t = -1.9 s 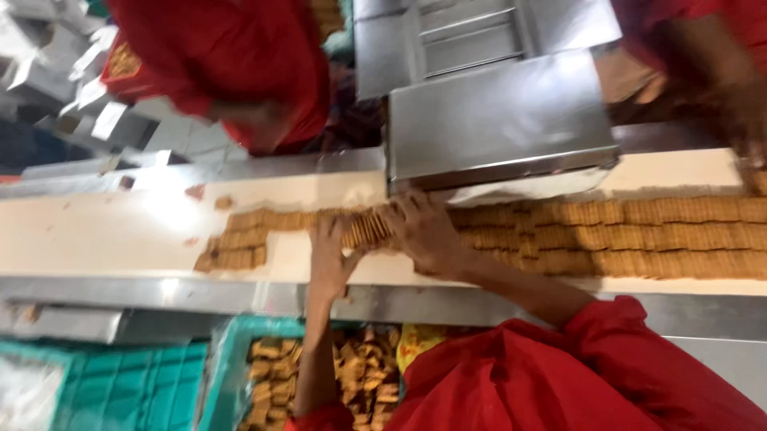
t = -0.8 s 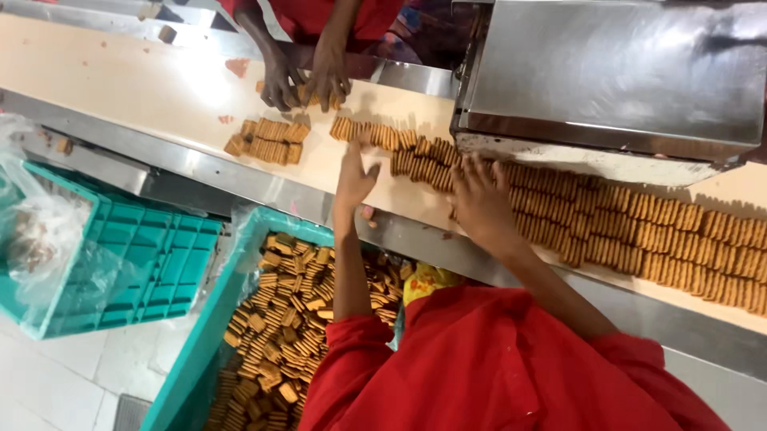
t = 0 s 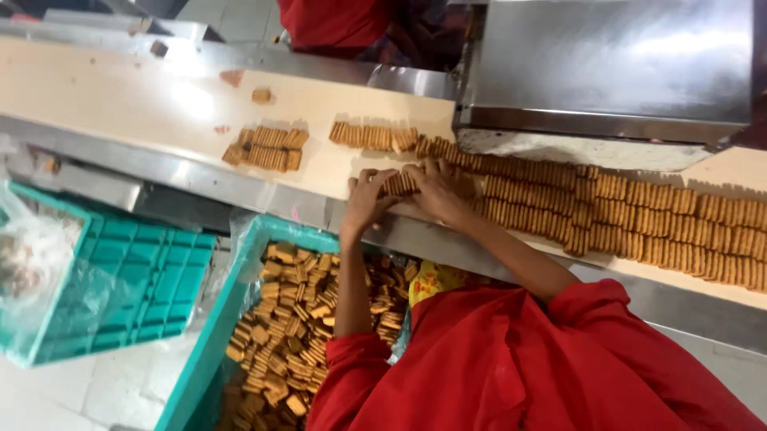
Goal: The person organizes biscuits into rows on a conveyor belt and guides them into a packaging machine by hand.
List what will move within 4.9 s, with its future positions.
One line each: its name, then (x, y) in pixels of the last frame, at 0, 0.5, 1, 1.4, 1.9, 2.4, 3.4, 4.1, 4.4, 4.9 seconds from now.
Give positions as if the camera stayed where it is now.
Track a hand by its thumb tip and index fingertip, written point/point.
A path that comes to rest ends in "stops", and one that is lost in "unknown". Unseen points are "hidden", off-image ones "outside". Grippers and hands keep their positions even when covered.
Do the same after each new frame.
stack of biscuits: (399, 183) outside hidden hidden hidden hidden hidden hidden hidden hidden
stack of biscuits: (518, 218) (518, 218) (518, 218) (518, 218) (490, 205) (481, 211) hidden hidden hidden hidden
stack of biscuits: (523, 194) (523, 194) (523, 194) (523, 194) (523, 194) (523, 194) (523, 194) (458, 176) (443, 176) (541, 51)
left hand: (400, 202)/(395, 172) (521, 9)/outside (533, 44)/outside (427, 225)/(415, 202) (443, 228)/(437, 188) (447, 233)/(440, 202) (507, 99)/(494, 53) (414, 188)/(424, 176) (427, 199)/(411, 153) (497, 92)/(495, 43)
right hand: (400, 202)/(401, 166) (526, 20)/outside (553, 20)/outside (542, 195)/(559, 157) (516, 237)/(525, 203) (466, 238)/(473, 204) (595, 43)/(607, 20) (500, 192)/(494, 165) (469, 198)/(463, 159) (525, 99)/(524, 50)

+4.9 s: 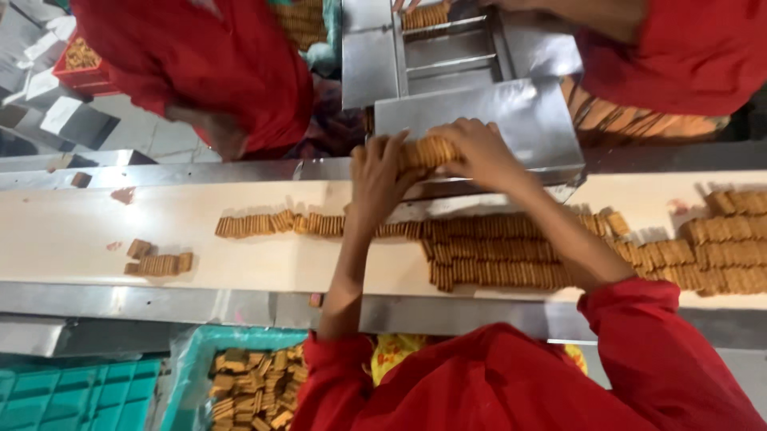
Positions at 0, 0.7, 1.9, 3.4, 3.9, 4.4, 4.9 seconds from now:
stack of biscuits: (477, 274) (477, 274) (438, 254) hidden hidden hidden hidden
stack of biscuits: hidden hidden hidden (416, 240) (398, 250) (447, 100) (454, 59)
left hand: (415, 175)/(404, 139) (443, 125)/(429, 94) (427, 277)/(418, 245) (388, 255)/(384, 228) (391, 266)/(385, 236) (433, 120)/(430, 85) (434, 109)/(426, 81)
right hand: (440, 177)/(430, 140) (472, 116)/(477, 91) (439, 280)/(437, 245) (457, 247)/(447, 226) (415, 266)/(410, 234) (464, 123)/(458, 85) (470, 122)/(477, 84)

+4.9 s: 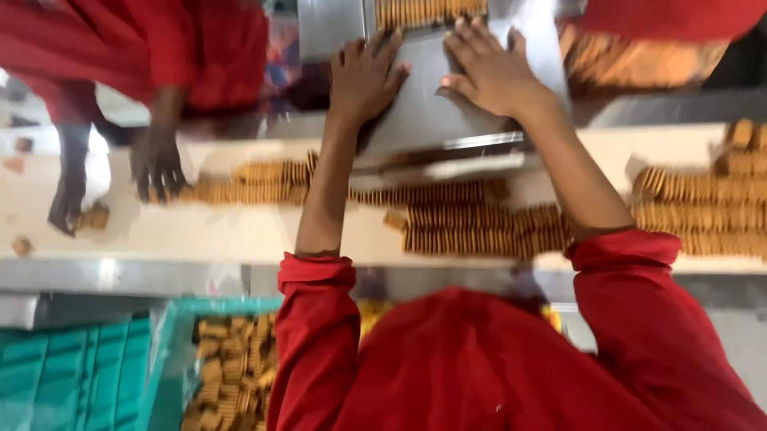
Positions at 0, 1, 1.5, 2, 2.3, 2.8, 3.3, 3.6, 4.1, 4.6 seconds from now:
stack of biscuits: (445, 241) (423, 252) (436, 47) hidden hidden hidden hidden hidden hidden hidden
stack of biscuits: (448, 218) (448, 218) (448, 218) (448, 218) (398, 221) (387, 232) (438, 54) (444, 17) hidden hidden
stack of biscuits: hidden hidden (482, 245) (482, 245) (482, 245) (482, 245) (482, 245) (482, 245) (482, 245) (453, 251)
left hand: (406, 73)/(397, 39) (415, 263)/(408, 231) (415, 75)/(406, 39) (370, 167)/(330, 139) (375, 244)/(359, 209) (383, 244)/(369, 211) (426, 84)/(411, 44) (431, 22)/outside (448, 259)/(445, 217) (434, 265)/(434, 233)
right hand: (447, 89)/(455, 41) (427, 259)/(427, 223) (438, 69)/(439, 35) (486, 132)/(495, 105) (438, 235)/(438, 210) (407, 242)/(401, 206) (445, 80)/(443, 36) (455, 29)/outside (486, 228)/(487, 194) (477, 270)/(472, 235)

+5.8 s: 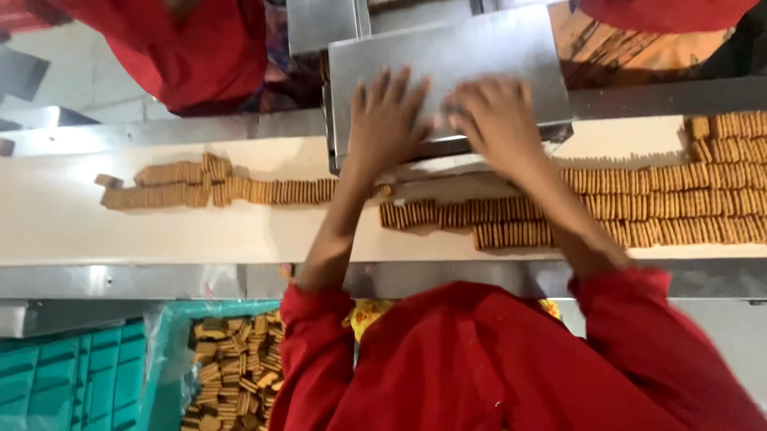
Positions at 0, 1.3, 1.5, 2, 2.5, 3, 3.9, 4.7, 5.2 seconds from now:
small stack of biscuits: hidden (486, 194) (493, 179) (426, 16) hidden hidden hidden hidden hidden
small stack of biscuits: (409, 214) (444, 221) (423, 215) (403, 22) hidden hidden hidden hidden hidden
stack of biscuits: (512, 236) (512, 236) (512, 236) (512, 236) (512, 236) (480, 246) (473, 41) hidden hidden
stack of biscuits: hidden hidden (482, 224) (482, 224) (482, 224) (482, 224) (482, 224) (482, 224) (437, 226)
left hand: (430, 130)/(418, 83) (442, 236)/(441, 206) (434, 232)/(430, 197) (415, 53)/(401, 10) (426, 131)/(414, 85) (441, 260)/(442, 230) (445, 78)/(442, 42) (452, 246)/(447, 195) (410, 247)/(401, 218)
right hand: (459, 127)/(455, 104) (474, 212)/(479, 174) (479, 197)/(488, 155) (429, 46)/(424, 8) (468, 112)/(467, 92) (489, 254)/(496, 228) (459, 71)/(458, 34) (466, 199)/(464, 176) (429, 239)/(426, 208)

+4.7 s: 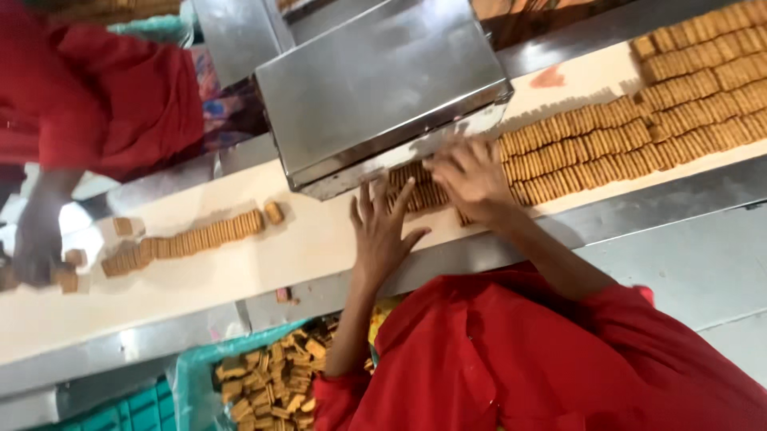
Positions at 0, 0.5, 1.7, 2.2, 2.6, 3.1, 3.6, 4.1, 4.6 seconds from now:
stack of biscuits: (422, 195) (393, 222) hidden hidden hidden hidden hidden hidden hidden
stack of biscuits: hidden hidden (452, 206) (460, 206) (423, 222) (322, 7) (287, 48) stops
stack of biscuits: hidden hidden (411, 204) (411, 204) (411, 204) (411, 204) (411, 204) (405, 208) (403, 234)
left hand: (429, 227)/(409, 178) (391, 237)/(374, 210) (372, 103)/(352, 64) (449, 231)/(435, 200) (429, 233)/(416, 201) (351, 37)/(325, 4) (369, 122)/(341, 79) (401, 221)/(381, 191) (408, 225)/(395, 194)
right hand: (428, 176)/(420, 154) (407, 224)/(394, 194) (394, 127)/(378, 81) (500, 208)/(488, 187) (437, 228)/(429, 200) (349, 31)/outside (402, 108)/(395, 71) (453, 192)/(445, 175) (417, 223)/(403, 188)

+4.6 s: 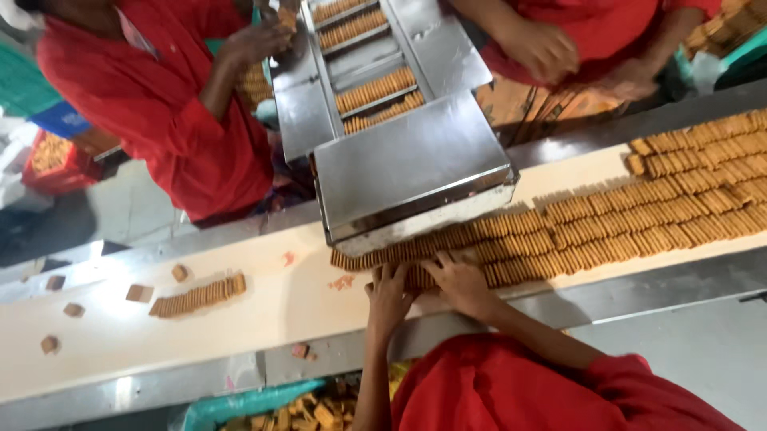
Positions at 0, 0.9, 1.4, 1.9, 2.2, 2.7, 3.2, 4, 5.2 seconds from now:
stack of biscuits: (419, 277) (331, 51) (342, 56) (342, 59) (342, 61) (342, 65) (342, 65) (342, 65) hidden
stack of biscuits: hidden (430, 271) (430, 271) (430, 271) (430, 271) (430, 271) (430, 271) (430, 271) (375, 262)
left hand: (422, 287)/(411, 257) (342, 81)/(327, 52) (306, 66)/(294, 53) (358, 126)/(344, 112) (357, 125)/(339, 111) (356, 117)/(332, 104) (353, 118)/(334, 112) (374, 119)/(342, 71) (360, 276)/(350, 260)
right hand: (429, 287)/(419, 253) (340, 62)/(341, 50) (389, 30)/(391, 15) unknown

